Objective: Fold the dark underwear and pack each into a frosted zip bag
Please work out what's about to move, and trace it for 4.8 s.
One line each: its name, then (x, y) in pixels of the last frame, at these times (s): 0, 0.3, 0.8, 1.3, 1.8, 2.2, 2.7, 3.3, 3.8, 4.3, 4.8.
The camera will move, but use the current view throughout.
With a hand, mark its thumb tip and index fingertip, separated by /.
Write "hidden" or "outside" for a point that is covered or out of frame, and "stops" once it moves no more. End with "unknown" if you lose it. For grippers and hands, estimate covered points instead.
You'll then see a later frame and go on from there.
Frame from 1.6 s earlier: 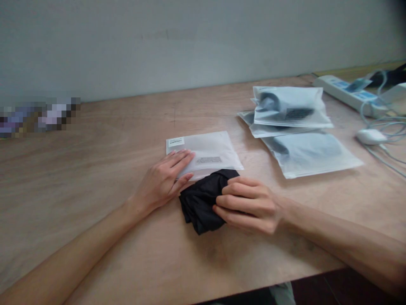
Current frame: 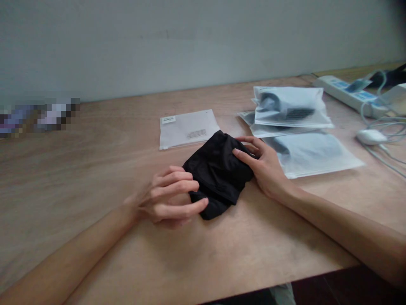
black underwear: (219, 174) (216, 174) (216, 176) (209, 175) (200, 172) (198, 170) (195, 168) (200, 203) (201, 203) (201, 201) (203, 197)
left hand: (188, 218)/(201, 204) (194, 228)/(208, 207) (197, 222)/(208, 203) (173, 188)/(163, 193) (154, 173)/(154, 169) (152, 162)/(149, 157) (126, 165)/(124, 159) (118, 193)/(150, 188) (163, 207)/(178, 175) unknown
right hand: (234, 151)/(235, 140) (236, 159)/(229, 148) (230, 173)/(226, 167) (246, 153)/(250, 130) (249, 157)/(244, 145) (241, 143)/(248, 150) (258, 153)/(254, 155) (255, 174)/(243, 191) (229, 211)/(209, 179) (225, 201)/(209, 170) (223, 195)/(209, 163)

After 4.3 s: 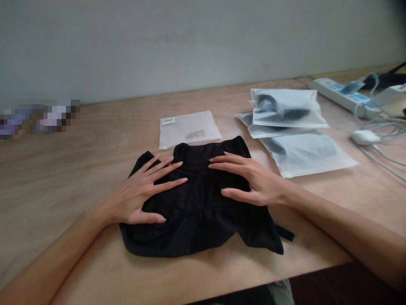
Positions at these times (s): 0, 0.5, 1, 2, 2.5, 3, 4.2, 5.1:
black underwear: (200, 201) (202, 197) (201, 198) (200, 196) (200, 196) (201, 195) (193, 211) (196, 173)
right hand: (224, 201)/(208, 171) (222, 195)/(208, 164) (216, 204)/(204, 166) (217, 217)/(203, 170) (229, 229)/(205, 175) (226, 220)/(210, 181) (246, 240)/(229, 233) (244, 148)/(245, 132)

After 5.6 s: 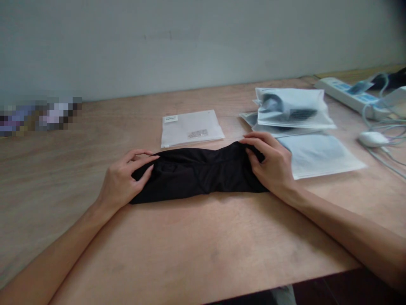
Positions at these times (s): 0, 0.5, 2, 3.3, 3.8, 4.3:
black underwear: (200, 172) (198, 173) (202, 172) (240, 180) (214, 195) (202, 193)
left hand: (153, 165)/(157, 157) (177, 204)/(188, 174) (170, 190)/(185, 171) (184, 224)/(200, 189) (173, 241)/(188, 175) (174, 187)/(187, 179)
right hand: (251, 149)/(240, 141) (220, 188)/(209, 163) (231, 157)/(234, 149) (256, 154)/(229, 142) (242, 173)/(214, 153) (236, 228)/(208, 200)

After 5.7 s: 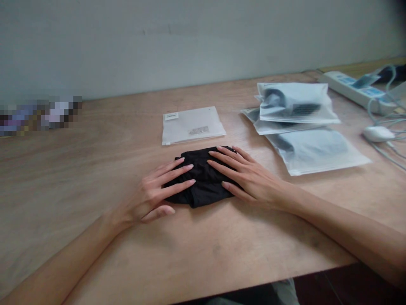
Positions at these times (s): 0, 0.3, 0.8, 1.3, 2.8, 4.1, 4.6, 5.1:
black underwear: (202, 178) (203, 175) (207, 182) (207, 188) (207, 176) (202, 190) stops
frosted zip bag with white label: (192, 125) (192, 125) (192, 125) (192, 125) (192, 125) (195, 137) (193, 140) (198, 142)
left hand: (174, 214)/(195, 182) (177, 211)/(192, 181) (181, 210)/(196, 192) (182, 200)/(198, 197) (174, 162)/(175, 143) (180, 161)/(180, 159) (182, 164)/(188, 158) (180, 169)/(189, 163)
right hand: (224, 185)/(209, 163) (226, 175)/(214, 155) (224, 173)/(220, 150) (230, 194)/(218, 182) (229, 182)/(213, 171) (227, 194)/(211, 188) (227, 195)/(210, 188) (228, 201)/(209, 194)

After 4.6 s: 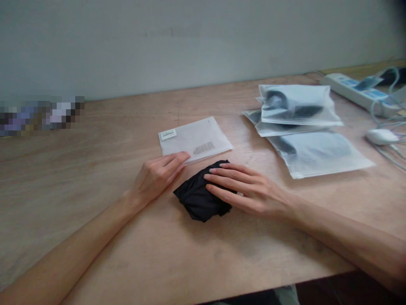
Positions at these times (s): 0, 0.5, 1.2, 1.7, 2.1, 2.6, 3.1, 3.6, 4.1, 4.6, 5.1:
black underwear: (203, 191) (204, 193) (206, 191) (219, 185) (219, 178) (216, 170) (213, 166) (206, 157) (212, 153) (212, 160) (208, 156)
frosted zip bag with white label: (194, 141) (199, 144) (210, 147) (213, 151) (209, 160) (211, 161) (211, 161) (212, 160) (218, 156) (217, 166) (213, 158)
left hand: (183, 165)/(189, 159) (181, 171)/(191, 165) (186, 180)/(203, 170) (197, 185)/(206, 173) (200, 195)/(206, 194) (199, 195)/(206, 196) (197, 196)/(201, 196) (187, 183)/(193, 182) (189, 185)/(200, 181) (199, 206)/(202, 205) (188, 187)/(182, 194)
right hand: (229, 197)/(211, 190) (229, 204)/(210, 196) (230, 185)/(210, 175) (238, 174)/(222, 163) (234, 178)/(219, 171) (232, 180)/(219, 174) (230, 179)/(219, 174) (223, 185)/(219, 177) (223, 186)/(230, 187) (218, 221)/(214, 215) (232, 182)/(229, 186)

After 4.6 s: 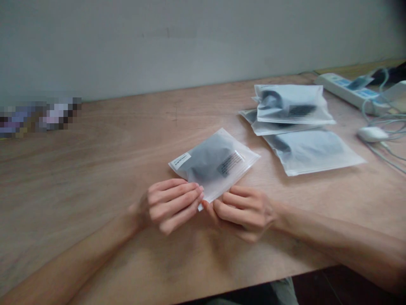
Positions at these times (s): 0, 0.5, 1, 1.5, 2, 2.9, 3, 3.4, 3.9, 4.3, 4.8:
black underwear: (208, 159) (205, 156) (194, 149) (191, 148) (176, 143) (150, 125) stops
frosted zip bag with white label: (213, 165) (210, 157) (197, 151) (195, 149) (179, 145) (149, 127) stops
left hand: (196, 204)/(200, 203) (186, 186)/(180, 193) (173, 176)/(162, 184) (167, 169)/(159, 178) (190, 172)/(192, 150) (174, 160)/(174, 138) (183, 171)/(184, 147) (189, 179)/(192, 153) (196, 196)/(203, 164) (196, 195)/(203, 164) unknown
right hand: (215, 218)/(211, 212) (229, 181)/(226, 184) (234, 166)/(230, 167) (239, 164)/(235, 166) (229, 172)/(216, 162) (224, 177)/(213, 162) (221, 183)/(211, 160) (219, 185)/(210, 160) (219, 185)/(210, 160) (254, 148)/(251, 128) (272, 131)/(267, 132)

